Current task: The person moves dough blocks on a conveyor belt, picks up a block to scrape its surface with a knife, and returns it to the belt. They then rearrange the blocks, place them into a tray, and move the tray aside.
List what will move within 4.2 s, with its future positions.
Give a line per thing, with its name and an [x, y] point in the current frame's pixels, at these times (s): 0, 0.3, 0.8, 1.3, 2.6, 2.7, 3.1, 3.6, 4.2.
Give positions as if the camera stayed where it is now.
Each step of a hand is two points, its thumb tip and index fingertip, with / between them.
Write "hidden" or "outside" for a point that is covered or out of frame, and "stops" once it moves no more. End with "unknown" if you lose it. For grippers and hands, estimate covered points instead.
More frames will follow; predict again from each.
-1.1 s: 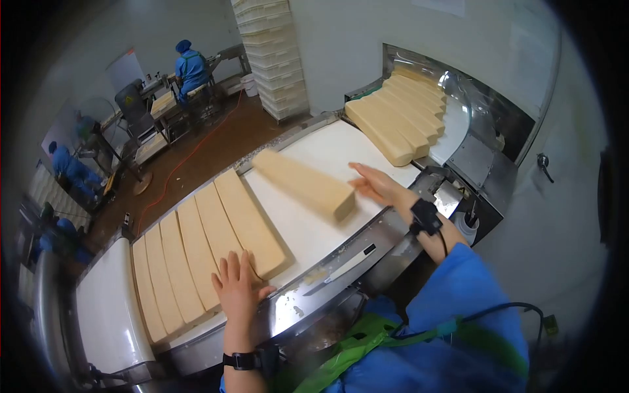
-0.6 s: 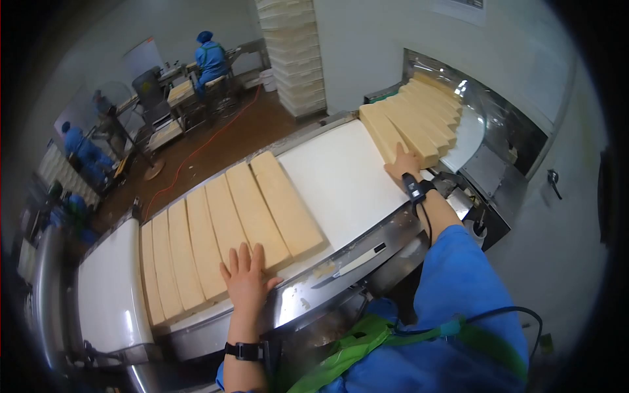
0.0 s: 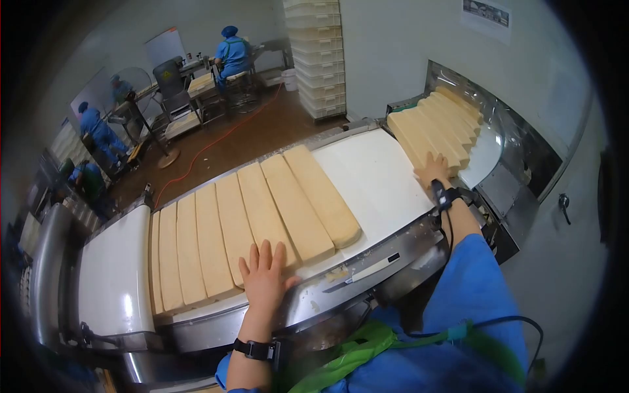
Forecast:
long pale yellow dough block: [410, 145] [396, 160] [332, 185] [336, 191] stops
left hand: [297, 280]/[280, 246] [298, 278]/[281, 244] [306, 266]/[288, 236] [288, 274]/[274, 251] [287, 328]/[287, 326] [287, 328]/[288, 327] [284, 326]/[282, 330] [290, 317]/[296, 322] [281, 317]/[291, 318]
right hand: [417, 169]/[425, 151] [410, 176]/[410, 164] [335, 189]/[337, 181] [354, 190]/[358, 175] [380, 200]/[385, 175] [390, 199]/[395, 173] [392, 208]/[403, 179] [412, 186]/[414, 164] [410, 185]/[415, 164]

